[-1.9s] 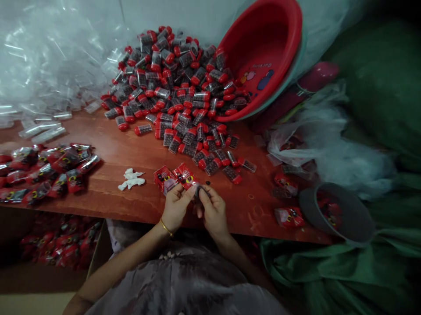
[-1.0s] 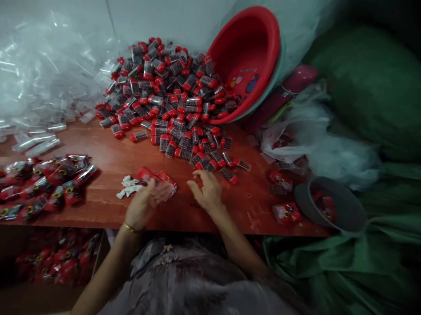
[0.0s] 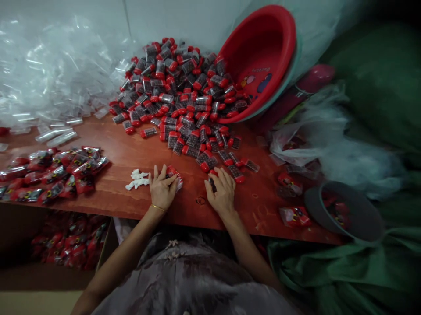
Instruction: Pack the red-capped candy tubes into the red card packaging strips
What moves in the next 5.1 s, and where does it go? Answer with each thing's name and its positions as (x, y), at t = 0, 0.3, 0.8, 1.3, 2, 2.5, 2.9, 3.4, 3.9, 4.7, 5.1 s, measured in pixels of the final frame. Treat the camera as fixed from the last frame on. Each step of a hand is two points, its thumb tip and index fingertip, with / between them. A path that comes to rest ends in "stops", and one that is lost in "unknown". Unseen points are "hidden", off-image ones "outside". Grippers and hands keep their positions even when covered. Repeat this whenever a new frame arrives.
red-capped candy tube: (212, 181) (214, 179) (214, 179) (217, 179) (210, 200) (204, 189) (199, 187) (194, 185) hidden hidden hidden
red printed packaging sleeve: (175, 179) (176, 176) (189, 181) (191, 178) (191, 184) (190, 178) (186, 179) (188, 177) (157, 164) (117, 147) (117, 147)
red-capped candy tube: (236, 173) (236, 173) (236, 173) (236, 173) (236, 173) (236, 173) (236, 173) (236, 173) (235, 170) (221, 179) (221, 179)
red printed packaging sleeve: hidden hidden (172, 175) (172, 175) (172, 175) (172, 175) (172, 175) (172, 175) (172, 175) (178, 174) (190, 172)
left hand: (177, 179)/(178, 176) (180, 183)/(183, 176) (189, 181)/(190, 184) (191, 174)/(187, 175) (196, 180)/(193, 180) (199, 184)/(195, 184) (199, 182)/(195, 183) (198, 184)/(196, 192) (117, 149)/(126, 153) (178, 176)/(181, 171) (189, 176)/(188, 176)
right hand: (207, 182)/(207, 175) (188, 179)/(181, 180) (196, 181)/(190, 186) (210, 179)/(216, 178) (212, 202)/(212, 200) (203, 192)/(202, 190) (197, 190)/(195, 190) (191, 193)/(194, 198) (228, 172)/(232, 166) (191, 181)/(191, 173) (195, 175)/(193, 184)

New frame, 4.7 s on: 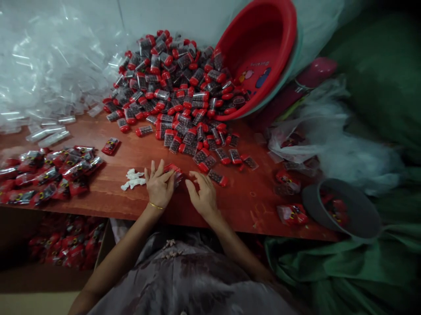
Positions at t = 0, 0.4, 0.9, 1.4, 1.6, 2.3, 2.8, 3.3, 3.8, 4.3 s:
red-capped candy tube: (218, 178) (218, 178) (214, 178) (215, 189) (208, 184) (203, 195) (200, 185) (194, 184) (188, 186) (182, 183)
red printed packaging sleeve: (174, 174) (185, 172) (190, 176) (189, 181) (186, 182) (184, 184) (188, 176) (182, 176) (172, 176) (170, 171)
left hand: (175, 175)/(178, 170) (185, 175)/(184, 175) (191, 175)/(187, 176) (191, 174)/(187, 179) (188, 174)/(186, 180) (192, 182)/(190, 182) (199, 185)/(198, 186) (194, 182)/(192, 183) (188, 175)/(188, 178) (184, 174)/(188, 178)
right hand: (188, 180)/(188, 172) (192, 174)/(190, 184) (217, 183)/(212, 175) (212, 190)/(220, 191) (206, 185)/(210, 181) (202, 196)/(198, 193) (203, 185)/(200, 189) (198, 189)/(195, 188) (190, 191)/(188, 187) (186, 190)/(187, 186)

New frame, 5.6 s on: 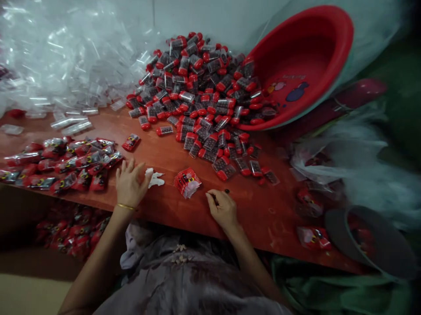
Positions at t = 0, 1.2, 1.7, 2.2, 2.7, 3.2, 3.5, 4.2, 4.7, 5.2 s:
red-capped candy tube: (227, 172) (225, 192) (226, 185) (231, 188) (237, 190) (223, 210) (219, 214) (210, 207) (210, 199) hidden
red printed packaging sleeve: (187, 182) (187, 182) (194, 184) (196, 185) (203, 194) (204, 195) (207, 199) (198, 195) (201, 192) (124, 161)
red-capped candy tube: (220, 164) (220, 164) (220, 164) (220, 164) (220, 164) (220, 164) (220, 164) (220, 164) (220, 164) (217, 173)
left hand: (150, 173)/(143, 164) (187, 182)/(187, 177) (186, 183)/(185, 178) (196, 187)/(193, 180) (200, 189)/(193, 191) (204, 190)/(199, 192) (207, 193)/(200, 196) (211, 199)/(207, 196) (216, 201)/(215, 205) (126, 156)/(138, 158)
right hand: (209, 194)/(207, 195) (220, 188)/(215, 186) (221, 185)/(220, 180) (201, 181)/(197, 189) (219, 191)/(213, 184) (233, 211)/(223, 207) (228, 214)/(219, 212) (216, 207)/(207, 204) (209, 200)/(211, 205) (214, 180)/(217, 168)

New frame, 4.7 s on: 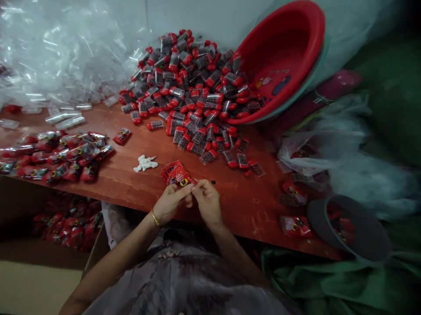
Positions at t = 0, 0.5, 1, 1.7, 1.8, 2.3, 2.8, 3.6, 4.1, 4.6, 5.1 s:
red printed packaging sleeve: (184, 179) (113, 152) (119, 153) stops
red-capped candy tube: (209, 156) (205, 165) (212, 177) (212, 180) (212, 180) (212, 180) (212, 180) (216, 190) (201, 205) (200, 194) (196, 189)
red printed packaging sleeve: (172, 171) (172, 171) (172, 171) (172, 171) (170, 174) (181, 176) (193, 178) (187, 185) (191, 188) (196, 181) (186, 176)
left hand: (194, 186)/(195, 191) (114, 147)/(126, 149) (178, 174)/(179, 172) (147, 164)/(143, 157) (154, 167)/(149, 159) (185, 178)/(185, 176) (187, 177)/(184, 178) (185, 176)/(180, 183) (188, 180)/(187, 183) (197, 188)/(192, 184) (195, 181)/(194, 178)
right hand: (190, 186)/(193, 192) (201, 172)/(205, 160) (195, 188)/(195, 181) (178, 177)/(173, 173) (179, 177)/(174, 173) (188, 180)/(186, 176) (194, 181)/(189, 186) (214, 196)/(211, 189) (203, 201)/(197, 206) (203, 193)/(197, 197) (193, 193)/(190, 195)

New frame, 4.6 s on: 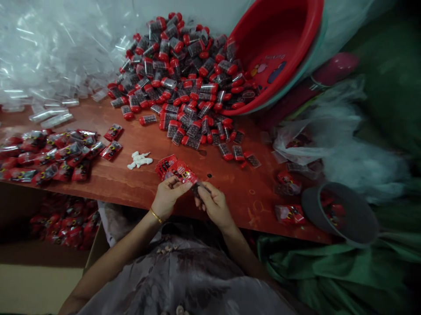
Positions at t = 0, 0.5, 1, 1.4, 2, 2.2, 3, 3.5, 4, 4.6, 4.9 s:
red-capped candy tube: (195, 188) (191, 184) (185, 183) (184, 180) hidden hidden hidden hidden hidden hidden hidden
red printed packaging sleeve: (187, 177) (176, 172) (171, 171) (170, 172) hidden hidden hidden hidden hidden hidden hidden
red-capped candy tube: (225, 151) (225, 151) (225, 151) (225, 151) (224, 153) (211, 163) (212, 165) (212, 165) (212, 165) (208, 175) (206, 180)
red printed packaging sleeve: (167, 166) (167, 166) (167, 166) (167, 166) (167, 166) (167, 166) (167, 166) (172, 167) (180, 163) (183, 171) (183, 172)
left hand: (192, 183)/(187, 179) (190, 176)/(189, 173) (181, 173)/(187, 178) (186, 176)/(191, 179) (80, 147)/(100, 146) (125, 148)/(126, 148) (147, 158)/(146, 155) (168, 168)/(171, 166) (179, 172)/(178, 161) (183, 168)/(177, 173) (182, 168)/(176, 175)
right hand: (198, 187)/(193, 191) (188, 188)/(185, 190) (189, 188)/(187, 189) (185, 185)/(187, 189) (216, 162)/(221, 151) (208, 173)/(213, 163) (207, 174)/(211, 163) (207, 174)/(211, 163) (184, 170)/(179, 172) (202, 167)/(197, 163) (218, 175)/(214, 171)

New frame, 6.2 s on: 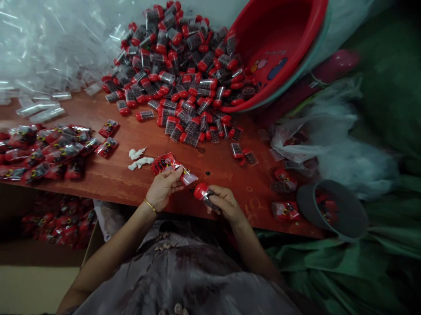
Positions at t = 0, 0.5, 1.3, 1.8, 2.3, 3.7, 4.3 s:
red-capped candy tube: (205, 195) (198, 194) (207, 179) (222, 171) (222, 171) (207, 184) (198, 182)
red printed packaging sleeve: (184, 174) (184, 177) (180, 174) (189, 202) (190, 177) (183, 172) (184, 170)
left hand: (185, 167)/(181, 174) (190, 174)/(187, 177) (184, 169)/(179, 174) (195, 198)/(190, 202) (193, 181)/(188, 179) (187, 168)/(184, 172) (188, 169)/(184, 173)
right hand: (209, 195)/(203, 199) (201, 193)/(197, 198) (207, 183)/(203, 185) (194, 190)/(189, 189) (195, 181)/(195, 184) (203, 188)/(204, 187) (200, 187)/(199, 189)

